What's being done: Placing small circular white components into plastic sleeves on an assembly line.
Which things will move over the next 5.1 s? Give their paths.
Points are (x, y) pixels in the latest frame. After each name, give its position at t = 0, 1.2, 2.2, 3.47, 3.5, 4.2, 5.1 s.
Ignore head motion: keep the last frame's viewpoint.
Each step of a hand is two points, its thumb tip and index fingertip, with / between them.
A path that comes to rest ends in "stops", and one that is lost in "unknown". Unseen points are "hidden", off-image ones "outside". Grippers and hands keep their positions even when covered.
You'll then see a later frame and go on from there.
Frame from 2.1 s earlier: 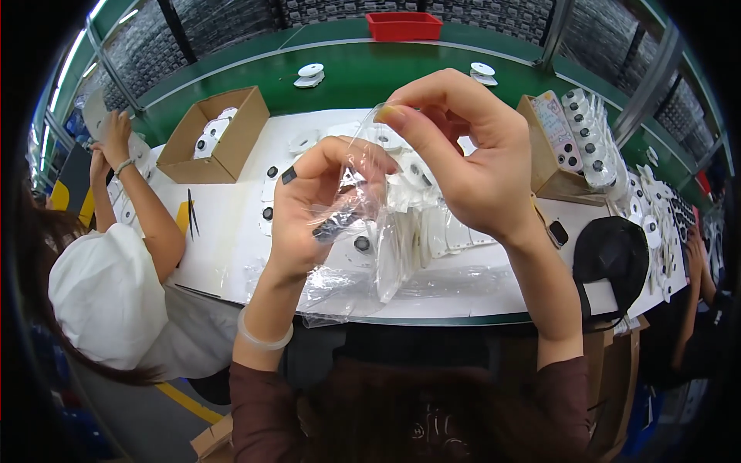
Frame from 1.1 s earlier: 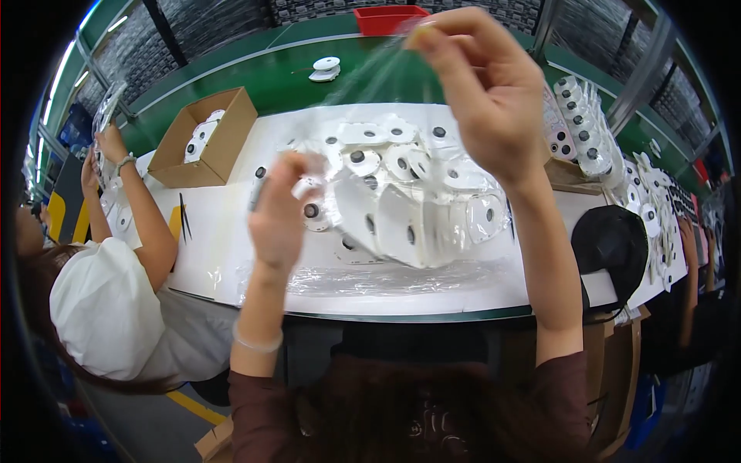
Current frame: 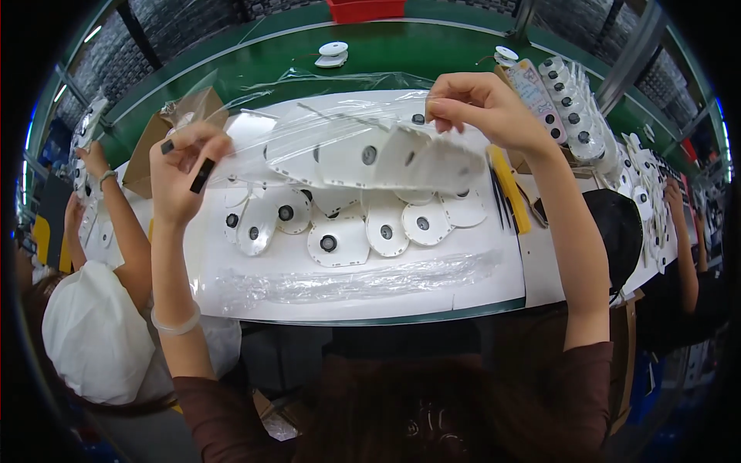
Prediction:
clear plastic sleeve: (330, 127) (321, 184) (246, 107) (354, 268) (353, 271) (355, 281) (355, 281)
row of white oval components: (373, 160) (358, 215) (366, 198) (366, 198) (366, 198) hidden hidden
left hand: (214, 137)/(220, 135) (219, 123)/(224, 120) (149, 121)/(157, 124) (288, 288)/(284, 270) (304, 284)/(301, 265) (300, 297)/(295, 295) (290, 297)/(298, 283)
right hand: (431, 118)/(430, 125) (408, 210)/(416, 176) (332, 108)/(337, 92) (440, 292)/(424, 272) (425, 295)/(409, 274) (333, 242)/(330, 230) (593, 114)/(599, 132)

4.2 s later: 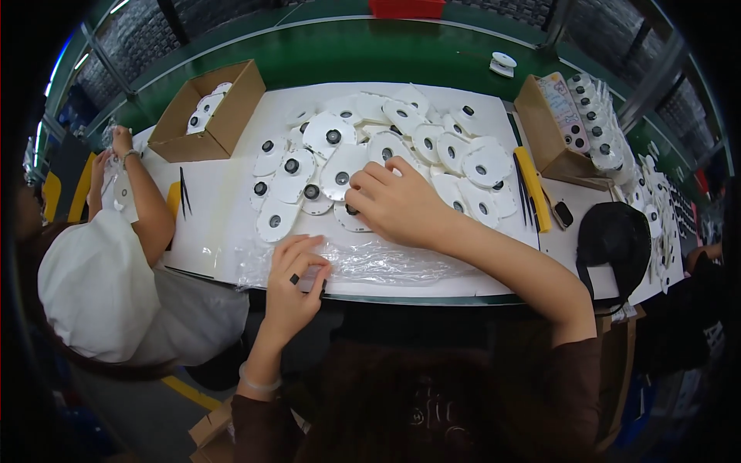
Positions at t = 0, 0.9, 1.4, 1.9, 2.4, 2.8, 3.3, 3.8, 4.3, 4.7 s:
plastic-wrapped strip of white components: hidden (620, 171) (649, 101) (366, 200) (387, 263) (410, 246) (297, 224) (294, 238) (361, 286) (354, 275)
left hand: (324, 269)/(321, 266) (314, 269)/(324, 255) (305, 254)/(312, 228) (350, 158)/(403, 139) (413, 270)/(426, 250) (417, 275)/(429, 249) (244, 185)/(312, 171) (222, 204)/(279, 179) (327, 314)/(405, 328) (312, 307)/(376, 221)
right hand: (364, 219)/(364, 206) (612, 131)/(616, 148) (641, 116)/(653, 133) (438, 285)/(448, 219) (461, 187)/(416, 164) (531, 65)/(491, 80) (416, 330)/(401, 320) (432, 334)/(425, 329) (394, 242)/(331, 172) (362, 226)/(356, 201)

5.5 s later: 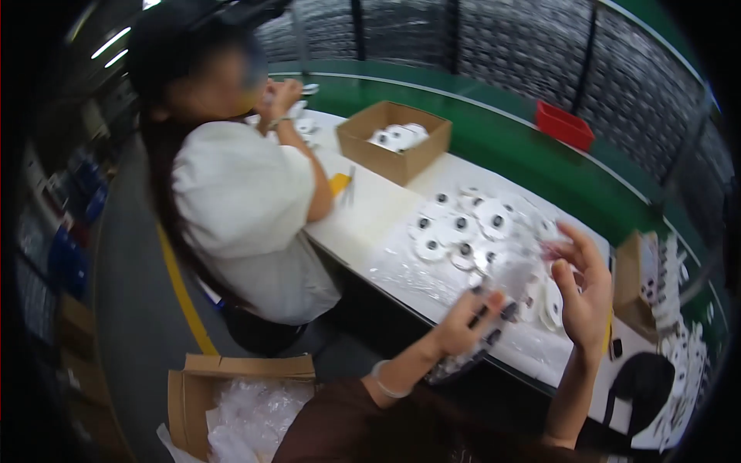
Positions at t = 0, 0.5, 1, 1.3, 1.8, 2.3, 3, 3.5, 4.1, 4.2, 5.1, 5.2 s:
plastic-wrapped strip of white components: (500, 295) (496, 286) (497, 288) (503, 279) (545, 260) (531, 208) (534, 216) (526, 200) (514, 208) (511, 213) (533, 203) (537, 219)
left hand: (495, 309)/(500, 295) (503, 293)/(499, 257) (501, 295)/(493, 257) (511, 289)/(493, 236) (574, 253)/(547, 192) (531, 155)/(534, 147) (500, 124)/(532, 139) (503, 131)/(505, 119) (477, 126)/(504, 146) (467, 121)/(493, 137) (473, 138)/(480, 139) (463, 143)/(478, 139)
right hand: (558, 257)/(560, 231) (563, 274)/(555, 276) (501, 325)/(507, 323) (510, 324)/(520, 322) (585, 313)/(592, 278) (587, 285)/(587, 272) (559, 281)/(563, 270) (559, 284)/(561, 285) (544, 333)/(565, 321) (535, 328)/(557, 317) (631, 275)/(632, 276) (644, 256)/(642, 263)

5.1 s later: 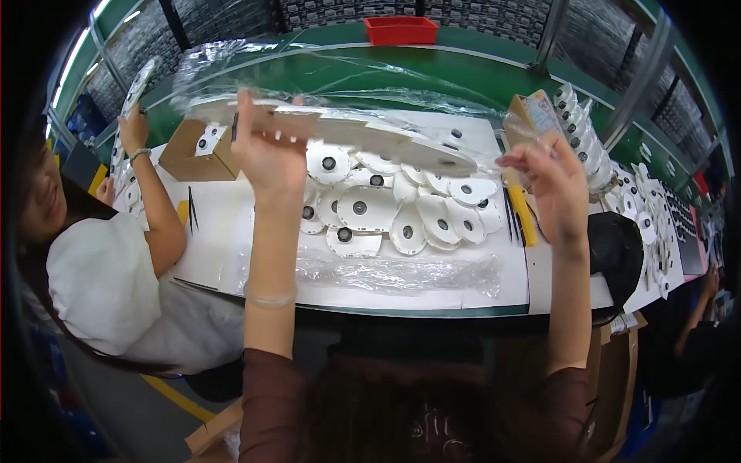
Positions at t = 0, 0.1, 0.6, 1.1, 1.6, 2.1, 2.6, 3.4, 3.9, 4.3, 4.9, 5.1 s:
plastic-wrapped strip of white components: (342, 130) (358, 146) (406, 188) (384, 176) (358, 189) (356, 187) (357, 193) (345, 191) (350, 181) (366, 181) (347, 169) (359, 169)
left hand: (248, 99)/(267, 91) (242, 110)/(264, 93) (253, 148)/(260, 151) (246, 116)/(256, 112) (244, 134)/(272, 121) (283, 157)/(294, 131) (319, 143)/(330, 130) (256, 107)/(265, 122) (224, 103)/(228, 112) (284, 136)/(293, 130) (211, 95)/(213, 80) (224, 91)/(224, 80)
right hand: (531, 155)/(533, 156) (541, 126)/(541, 134) (536, 121)/(538, 128) (436, 133)/(440, 62) (324, 112)/(319, 113) (334, 108)/(330, 107) (337, 107)/(328, 103) (312, 131)/(306, 127) (349, 90)/(347, 89) (308, 127)/(310, 92) (427, 131)/(433, 137) (434, 103)/(427, 124)

